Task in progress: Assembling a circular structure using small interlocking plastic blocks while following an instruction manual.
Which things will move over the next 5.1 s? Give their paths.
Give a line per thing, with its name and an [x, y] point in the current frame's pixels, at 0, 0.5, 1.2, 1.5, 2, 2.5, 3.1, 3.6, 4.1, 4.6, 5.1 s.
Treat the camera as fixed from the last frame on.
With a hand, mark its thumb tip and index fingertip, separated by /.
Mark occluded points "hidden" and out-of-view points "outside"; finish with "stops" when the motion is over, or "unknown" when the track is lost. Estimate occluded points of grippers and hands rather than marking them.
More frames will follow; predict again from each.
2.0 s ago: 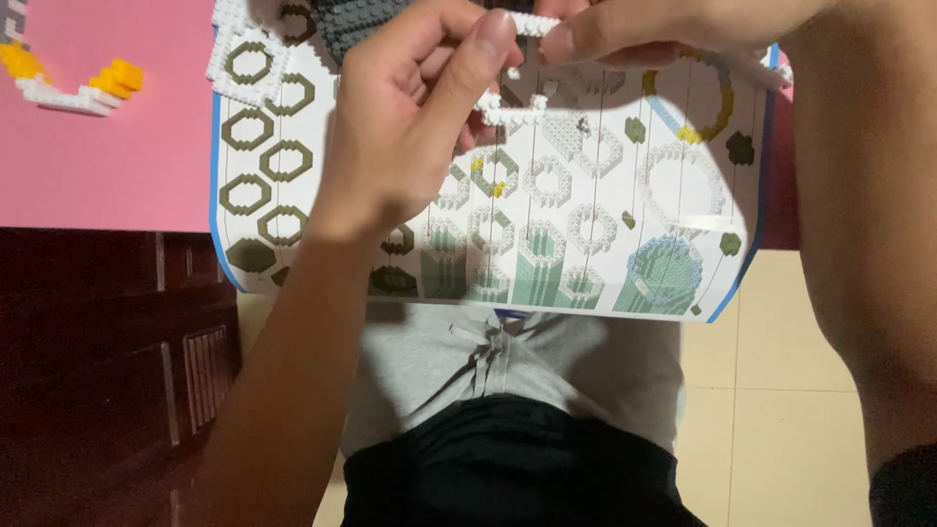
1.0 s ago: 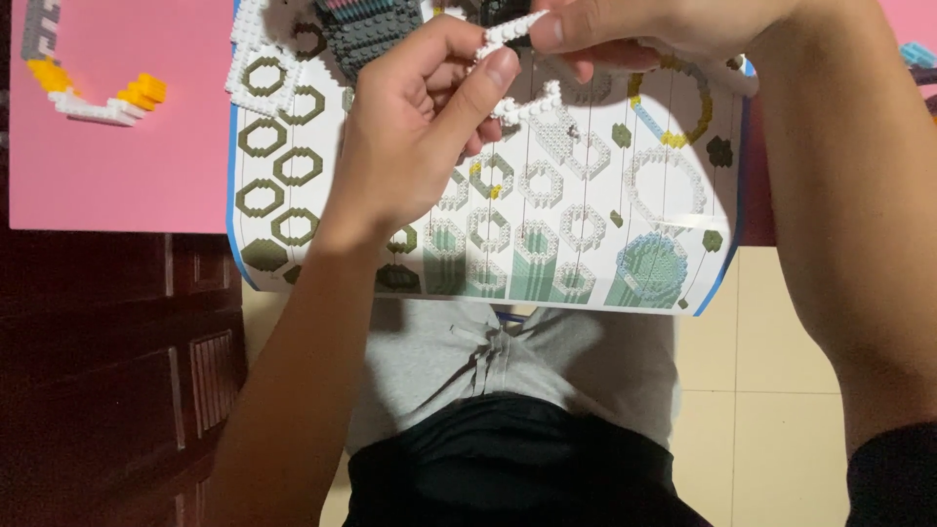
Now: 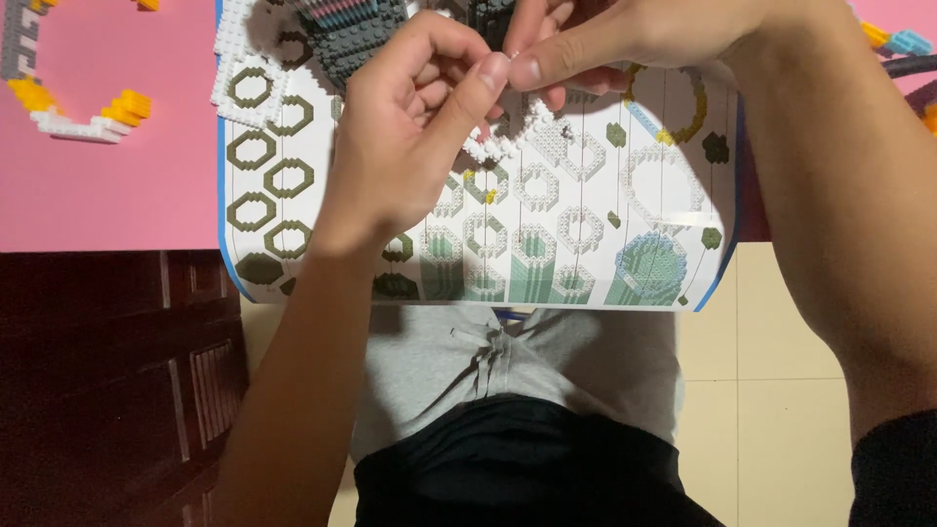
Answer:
left hand: [498, 69]/[492, 74] [496, 73]/[492, 83] [500, 73]/[496, 82] [498, 74]/[495, 82] [500, 73]/[496, 82] [499, 74]/[500, 81] [496, 78]/[505, 78] [489, 77]/[490, 79] [491, 78]/[484, 93] [489, 82]/[489, 95] [494, 86]/[490, 103]
right hand: [511, 83]/[510, 98] [514, 91]/[511, 97] [520, 93]/[519, 98] [519, 95]/[527, 102] [515, 93]/[523, 98] [518, 96]/[532, 99] [535, 102]/[525, 97] [525, 94]/[515, 86] [520, 88]/[526, 91] [516, 85]/[521, 93] [525, 92]/[523, 101]

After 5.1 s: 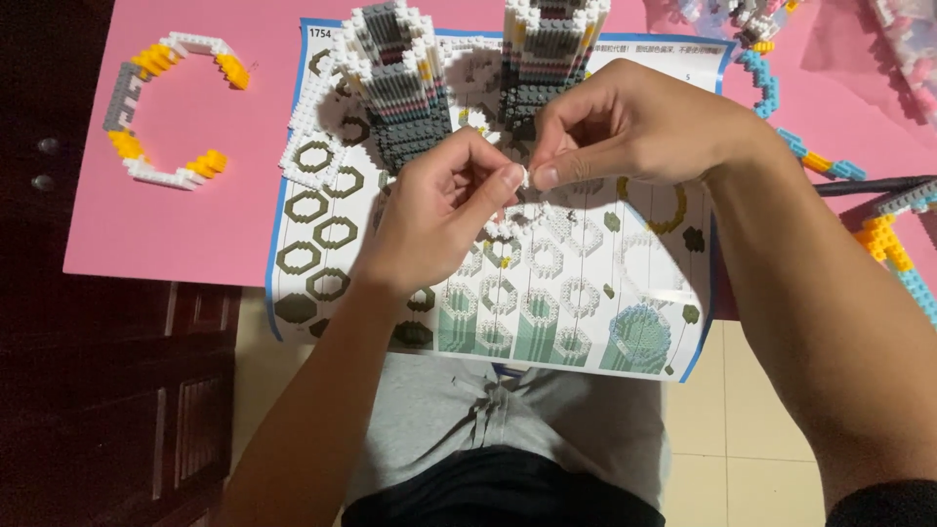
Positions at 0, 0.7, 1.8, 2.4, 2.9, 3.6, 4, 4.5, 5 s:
white block ring assembly: [512, 202] [502, 188] [505, 190] [508, 199] [498, 198] [496, 192] [490, 189] [497, 185] [501, 179]
tiny white brick: hidden hidden hidden hidden [517, 181] [621, 145] hidden hidden hidden
left hand: [517, 178]/[512, 190] [522, 179]/[521, 179] [506, 165]/[508, 172] [513, 171]/[501, 182] [505, 167]/[489, 182] [506, 166]/[517, 159] [501, 161]/[512, 155] [499, 156]/[510, 155] [494, 155]/[502, 146]
right hand: [540, 184]/[538, 189] [539, 174]/[539, 182] [526, 167]/[528, 180] [531, 181]/[531, 191] [536, 184]/[533, 193] [613, 173]/[616, 165] [627, 244]/[614, 227] [552, 183]/[534, 180] [553, 139]/[558, 130]

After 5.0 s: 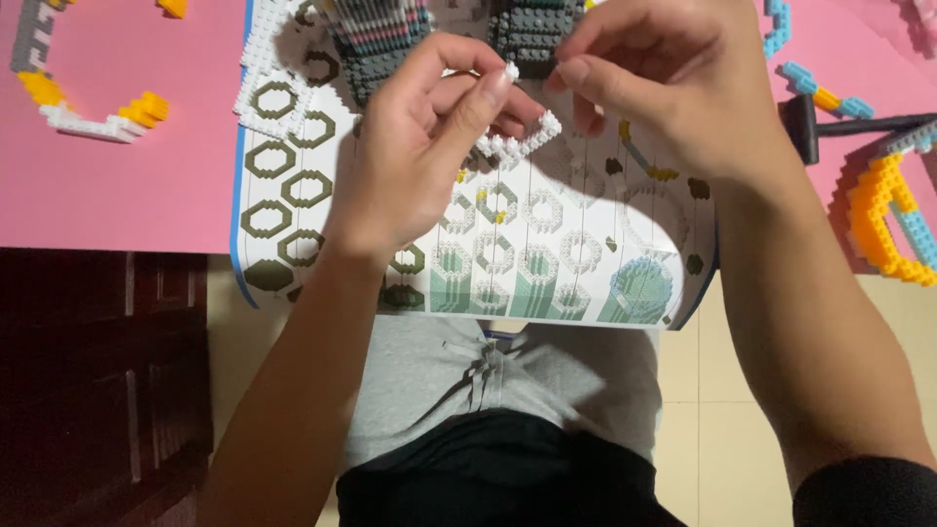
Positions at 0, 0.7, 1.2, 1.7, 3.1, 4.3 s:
white block ring assembly: [507, 117] [486, 119] [490, 117] [493, 118] [480, 110] [473, 111]
tiny white brick: hidden hidden hidden hidden [620, 124] [540, 87]
left hand: [500, 85]/[506, 78] [502, 98]/[506, 95] [504, 98]/[514, 96] [508, 101]/[515, 97] [481, 68]/[506, 57] [492, 82]/[504, 76]
right hand: [560, 71]/[565, 61] [531, 108]/[540, 70] [530, 105]/[599, 86] [532, 108]/[606, 97] [620, 168]/[618, 162] [537, 98]/[545, 80]

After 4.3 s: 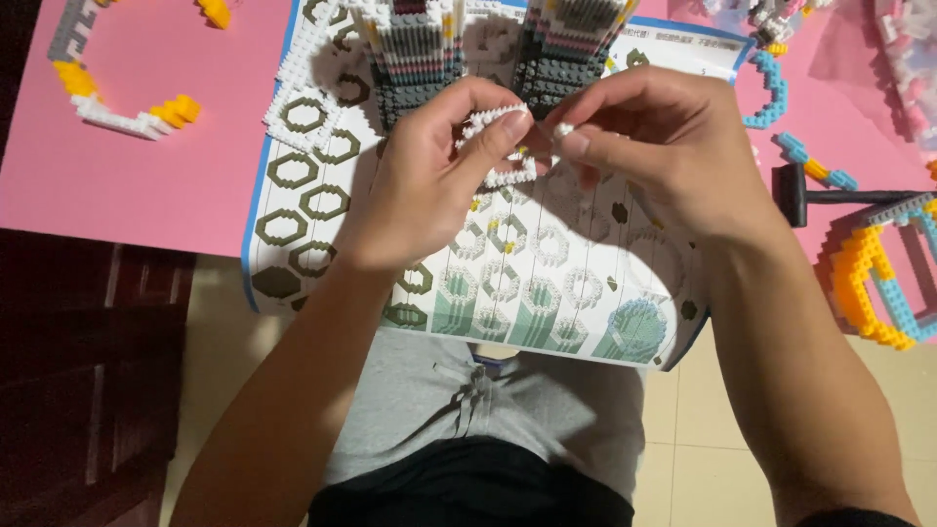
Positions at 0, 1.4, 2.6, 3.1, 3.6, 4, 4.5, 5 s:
tiny white brick: [562, 132] [545, 134] stops
left hand: [520, 124]/[529, 118] [527, 137]/[535, 122] stops
right hand: [559, 141]/[567, 126] [553, 141]/[560, 133] [550, 140]/[559, 138] [552, 141]/[563, 134] [554, 141]/[561, 137] [553, 140]/[561, 136] [548, 137]/[560, 138] [540, 137]/[557, 145]

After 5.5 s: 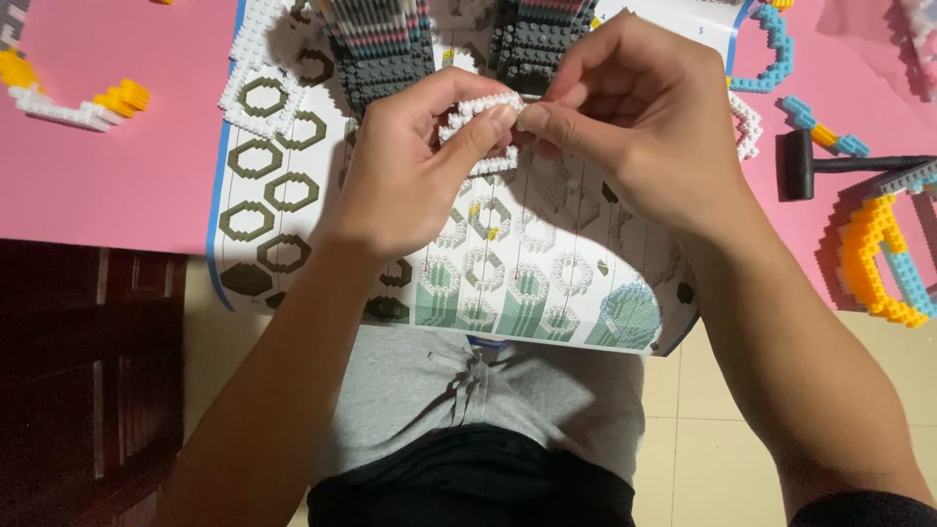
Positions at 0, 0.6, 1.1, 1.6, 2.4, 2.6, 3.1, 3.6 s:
right hand: [518, 112]/[562, 100] [522, 112]/[616, 103] [526, 109]/[625, 118] [571, 66]/[621, 93] [518, 137]/[527, 115] [516, 142]/[526, 119] [516, 148]/[528, 106] [518, 138]/[526, 110]

